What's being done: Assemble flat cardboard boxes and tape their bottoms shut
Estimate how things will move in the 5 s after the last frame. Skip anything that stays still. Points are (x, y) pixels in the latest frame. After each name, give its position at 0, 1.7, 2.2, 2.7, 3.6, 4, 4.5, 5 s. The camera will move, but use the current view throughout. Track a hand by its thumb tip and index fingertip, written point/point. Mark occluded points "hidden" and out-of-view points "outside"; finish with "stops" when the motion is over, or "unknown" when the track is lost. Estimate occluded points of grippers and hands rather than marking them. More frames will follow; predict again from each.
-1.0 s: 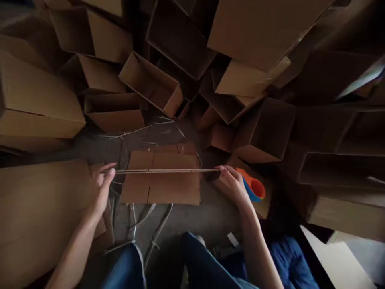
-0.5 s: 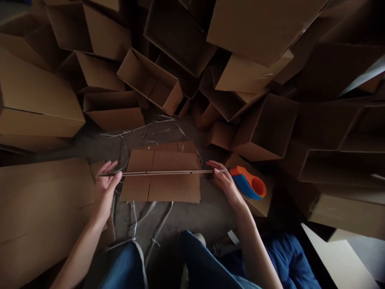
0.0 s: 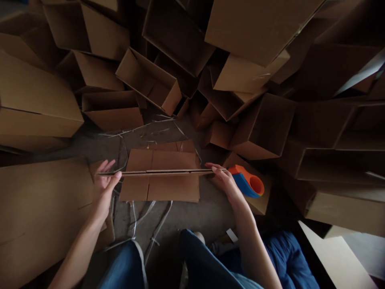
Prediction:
small brown cardboard box: (159, 172) (168, 173) (171, 173) (166, 184) (167, 187) (167, 188) stops
left hand: (121, 170)/(110, 160) (112, 184)/(118, 184) unknown
right hand: (213, 167)/(206, 164) (215, 166)/(212, 150) (214, 164)/(199, 162) (210, 166)/(198, 163) (207, 174)/(195, 161) (198, 175)/(197, 160) (195, 176)/(196, 159) (195, 177)/(195, 160)

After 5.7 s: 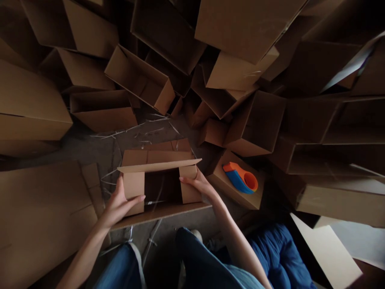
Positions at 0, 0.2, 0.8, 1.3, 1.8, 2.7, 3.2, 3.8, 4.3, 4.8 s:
small brown cardboard box: (162, 193) (162, 193) (163, 193) (162, 192) (163, 192) (162, 192) (160, 182) (159, 171) stops

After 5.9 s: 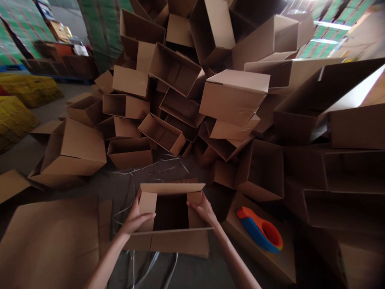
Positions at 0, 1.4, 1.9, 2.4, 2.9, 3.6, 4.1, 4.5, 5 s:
left hand: (156, 212)/(144, 189) (153, 194)/(149, 189) (152, 194)/(148, 189) (152, 196)/(147, 191) (152, 196)/(147, 192) (151, 195)/(147, 191) (144, 198)/(145, 192) (152, 203)/(146, 190) (153, 203)/(146, 191)

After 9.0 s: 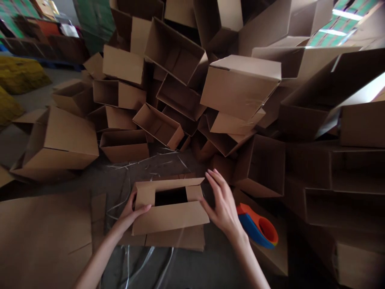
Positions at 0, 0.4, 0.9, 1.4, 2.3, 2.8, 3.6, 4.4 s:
right hand: (201, 207)/(206, 183) (174, 227)/(176, 183) (174, 230)/(177, 186) (173, 225)/(179, 190) (175, 216)/(176, 202) (181, 212)/(178, 204) (180, 210)/(178, 212) (179, 205)/(183, 198)

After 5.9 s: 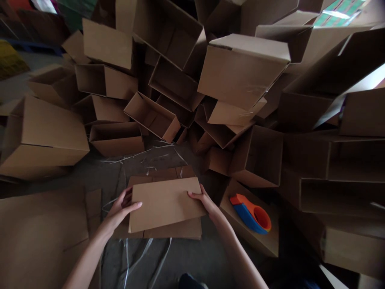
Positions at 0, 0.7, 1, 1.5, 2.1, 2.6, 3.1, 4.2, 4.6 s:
small brown cardboard box: (167, 204) (166, 204) (166, 208) (165, 208) (165, 208) (167, 208) (166, 210) (162, 213) (162, 213)
orange and blue tape dispenser: (251, 214) (251, 214) (251, 214) (251, 214) (249, 211) (226, 186) (156, 203) (164, 208) (167, 209)
left hand: (140, 200)/(136, 187) (138, 205)/(136, 188) (141, 204)/(134, 188) (145, 202)/(136, 187) (145, 202)/(137, 187) (145, 201)/(137, 186) (142, 199)/(135, 185) (127, 207)/(130, 218) (144, 209)/(152, 217)
right hand: (190, 192)/(192, 185) (188, 192)/(192, 183) (190, 198)/(191, 187) (191, 197)/(192, 185) (250, 220)/(253, 218) (234, 194)/(227, 191) (164, 185)/(178, 198) (167, 193)/(182, 203) (169, 193)/(184, 202)

